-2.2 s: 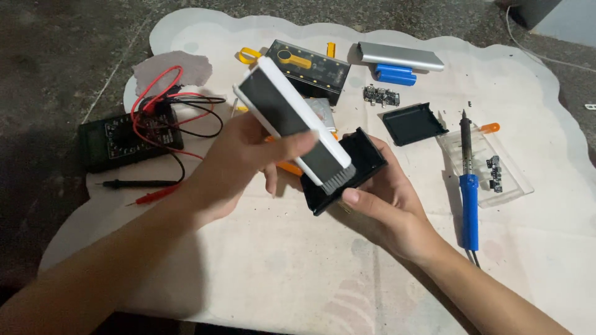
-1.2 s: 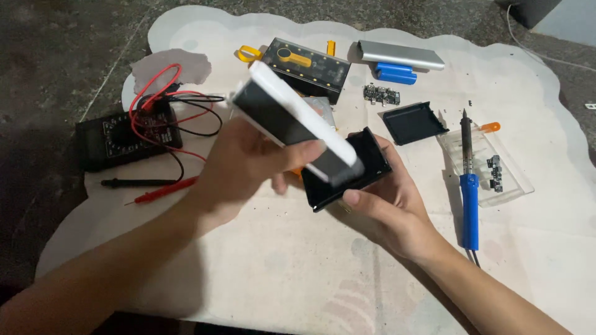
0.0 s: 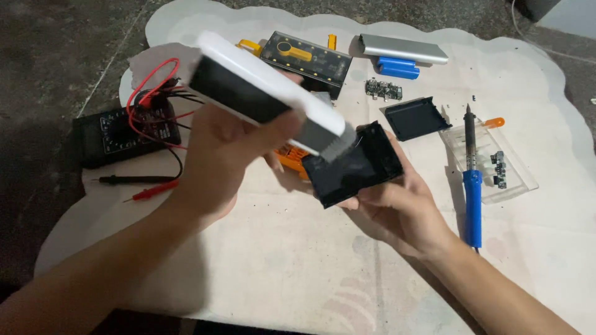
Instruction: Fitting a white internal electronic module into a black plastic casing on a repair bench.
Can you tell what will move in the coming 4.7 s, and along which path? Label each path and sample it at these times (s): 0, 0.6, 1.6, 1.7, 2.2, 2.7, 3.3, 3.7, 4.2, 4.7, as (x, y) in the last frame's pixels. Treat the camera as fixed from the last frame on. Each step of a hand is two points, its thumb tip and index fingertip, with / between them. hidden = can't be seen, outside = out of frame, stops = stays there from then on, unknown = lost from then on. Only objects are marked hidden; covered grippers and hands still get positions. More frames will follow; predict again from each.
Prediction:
white and black cleaning brush: (267, 96) (271, 103) (266, 103) (267, 104) (268, 106) (269, 105) (269, 100) (270, 102) (279, 108) (285, 111)
black plastic casing shell: (354, 166) (361, 160) (357, 179) (357, 181) (355, 186) (346, 174) (355, 176) (351, 173) (353, 172) (343, 167)
left hand: (297, 122)/(303, 94) (296, 129)/(298, 97) (293, 129)/(294, 99) (294, 130)/(297, 101) (297, 133)/(296, 99) (296, 129)/(300, 101) (296, 117)/(292, 105) (296, 118)/(297, 113) (302, 127)/(297, 126) (317, 137)/(307, 124)
right hand: (361, 196)/(361, 146) (367, 183)/(363, 122) (363, 181)/(357, 160) (361, 181)/(353, 156) (355, 183)/(346, 153) (360, 159)/(351, 149) (343, 183)/(349, 143) (342, 176)/(346, 159) (345, 171)/(350, 157) (380, 139)/(349, 137)

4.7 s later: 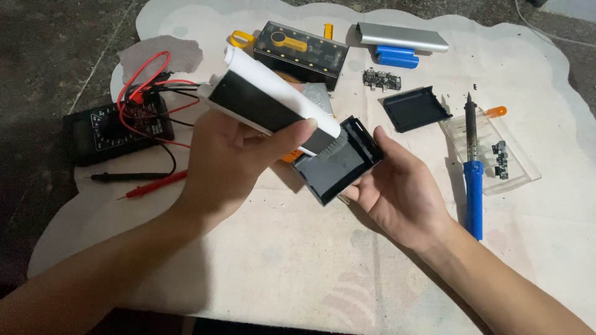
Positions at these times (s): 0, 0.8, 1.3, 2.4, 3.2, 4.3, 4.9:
white and black cleaning brush: (275, 104) (276, 106) (280, 117) (285, 110) (274, 109) (257, 109) (278, 132)
black plastic casing shell: (338, 161) (317, 157) (337, 138) (335, 141) (335, 138) (344, 139) (357, 134)
left hand: (309, 131)/(299, 117) (307, 131)/(300, 88) (317, 131)/(296, 104) (316, 138)/(304, 119) (307, 128)/(291, 86) (293, 127)/(266, 65) (313, 157)/(298, 105)
right hand: (375, 131)/(344, 130) (359, 143)/(328, 149) (362, 146)/(349, 137) (350, 163)/(350, 118) (355, 161)/(355, 118) (375, 139)/(323, 146) (384, 132)/(334, 134)

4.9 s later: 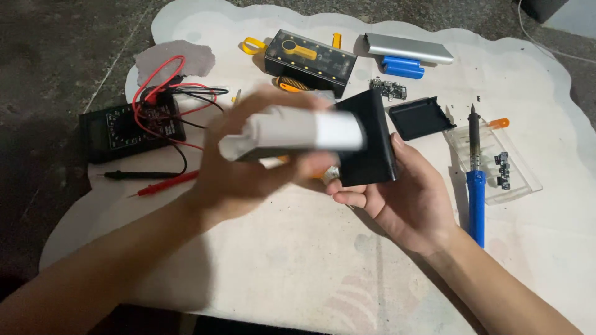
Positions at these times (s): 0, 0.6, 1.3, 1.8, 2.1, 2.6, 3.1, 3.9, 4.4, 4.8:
white and black cleaning brush: (293, 133) (300, 151) (290, 139) (288, 110) (294, 119) (288, 103) (284, 109) (285, 97) (290, 105) (283, 98)
black plastic casing shell: (366, 139) (359, 136) (351, 145) (354, 145) (358, 135) (367, 150) (353, 167) (354, 165) (356, 162) (356, 159)
left hand: (326, 158)/(314, 108) (337, 185)/(332, 138) (318, 175)/(325, 126) (315, 139)/(311, 91) (317, 156)/(321, 115) (311, 124)/(306, 87) (312, 137)/(304, 109) (305, 124)/(309, 85) (305, 126)/(314, 95) (311, 119)/(301, 93)
right hand: (393, 137)/(344, 138) (382, 146)/(354, 142) (369, 156)/(333, 160) (371, 151)/(331, 143) (373, 147)/(336, 144) (378, 166)/(347, 139) (357, 198)/(355, 159) (354, 188)/(349, 151) (356, 185)/(351, 142) (358, 183)/(348, 146)

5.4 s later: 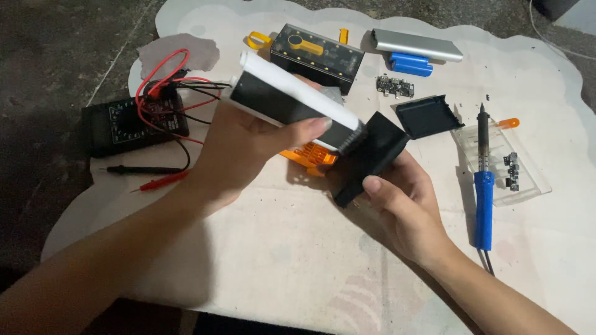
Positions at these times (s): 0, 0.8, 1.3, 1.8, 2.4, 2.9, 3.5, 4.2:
white and black cleaning brush: (295, 102) (297, 107) (308, 122) (307, 126) (288, 103) (312, 151) (283, 104) (296, 146)
black plastic casing shell: (369, 159) (377, 150) (388, 140) (395, 144) (388, 153) (381, 172) (378, 168) (365, 159)
left hand: (323, 126)/(317, 100) (322, 130)/(321, 105) (325, 147)/(332, 125) (332, 152)/(333, 119) (319, 130)/(309, 90) (338, 194)/(346, 154) (314, 124)/(306, 94) (341, 164)/(323, 161)
right hand: (369, 181)/(362, 152) (379, 170)/(369, 148) (384, 170)/(373, 134) (390, 168)/(372, 122) (394, 140)/(362, 143) (416, 134)/(362, 141) (418, 131)/(354, 127) (402, 143)/(357, 139)

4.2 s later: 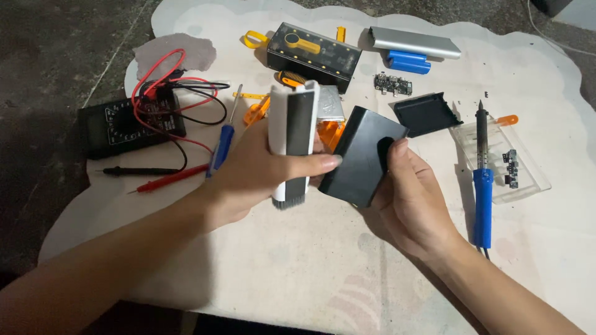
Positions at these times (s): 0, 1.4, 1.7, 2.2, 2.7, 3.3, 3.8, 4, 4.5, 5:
white and black cleaning brush: (292, 143) (294, 136) (298, 141) (267, 117) (274, 141) (286, 175) (278, 156) (278, 163) (285, 180) (294, 218)
left hand: (338, 161)/(320, 159) (332, 160)/(319, 159) (336, 160)/(317, 160) (298, 98)/(305, 115) (331, 147)/(326, 117) (343, 200)/(339, 151) (340, 172)/(328, 129) (339, 180)/(322, 169) (336, 198)/(342, 160) (360, 229)/(361, 180)
right hand: (399, 140)/(355, 136) (349, 180)/(355, 147) (350, 179)/(354, 147) (357, 167)/(359, 142) (347, 174)/(348, 148) (359, 179)/(355, 152) (352, 181)/(355, 149) (350, 185)/(354, 152) (361, 184)/(355, 154) (355, 183)/(355, 158)

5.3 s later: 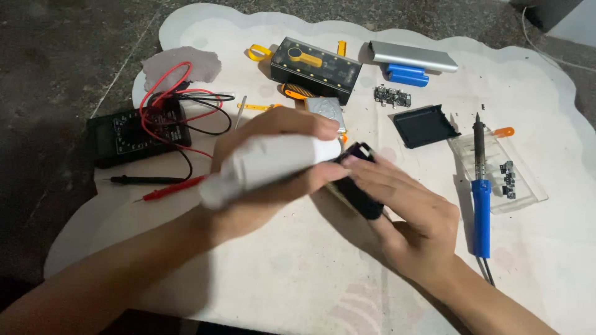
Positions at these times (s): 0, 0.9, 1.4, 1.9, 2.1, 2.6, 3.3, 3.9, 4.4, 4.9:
white and black cleaning brush: (272, 167) (277, 164) (280, 139) (287, 149) (291, 153) (294, 141) (298, 152) (290, 153) (299, 152) (281, 162)
black plastic casing shell: (357, 181) (381, 186) (373, 173) (377, 174) (375, 181) (362, 181) (355, 183) (345, 188) (360, 172) (343, 195)
left hand: (339, 170)/(328, 138) (319, 196)/(332, 150) (340, 155)/(336, 140) (343, 170)/(344, 153) (342, 171)/(336, 149) (346, 171)/(337, 156) (340, 197)/(343, 177) (346, 177)/(333, 145) (332, 158)/(339, 154) (338, 197)/(339, 171)
right hand: (361, 200)/(355, 178) (365, 200)/(404, 206) (369, 189)/(368, 178) (343, 218)/(380, 152) (355, 243)/(379, 159) (361, 225)/(367, 161) (351, 222)/(353, 159) (345, 219)/(347, 140) (359, 222)/(352, 132) (333, 242)/(347, 139)

